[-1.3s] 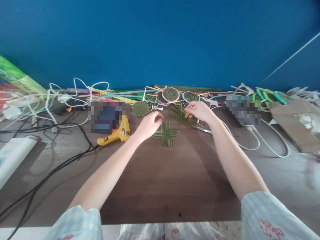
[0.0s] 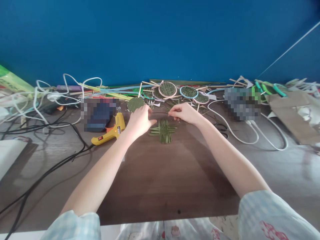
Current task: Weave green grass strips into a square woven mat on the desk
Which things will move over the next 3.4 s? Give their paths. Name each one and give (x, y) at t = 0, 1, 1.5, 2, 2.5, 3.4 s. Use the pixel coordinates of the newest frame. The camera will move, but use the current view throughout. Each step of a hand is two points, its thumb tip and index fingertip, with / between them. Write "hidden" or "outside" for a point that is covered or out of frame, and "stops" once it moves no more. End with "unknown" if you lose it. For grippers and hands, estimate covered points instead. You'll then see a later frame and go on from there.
thin green grass strip: (164, 114) (166, 117) (166, 118) (166, 119) (167, 120) (164, 123)
left hand: (156, 121)/(151, 114) (160, 130)/(157, 120) (161, 130)/(158, 118) (160, 129)/(159, 118) (160, 129)/(158, 118) (160, 129)/(160, 120)
right hand: (169, 114)/(170, 117) (170, 115)/(169, 117) (171, 116)/(169, 118) (170, 117)/(169, 118) (171, 116)/(171, 119) (168, 123)/(168, 125)

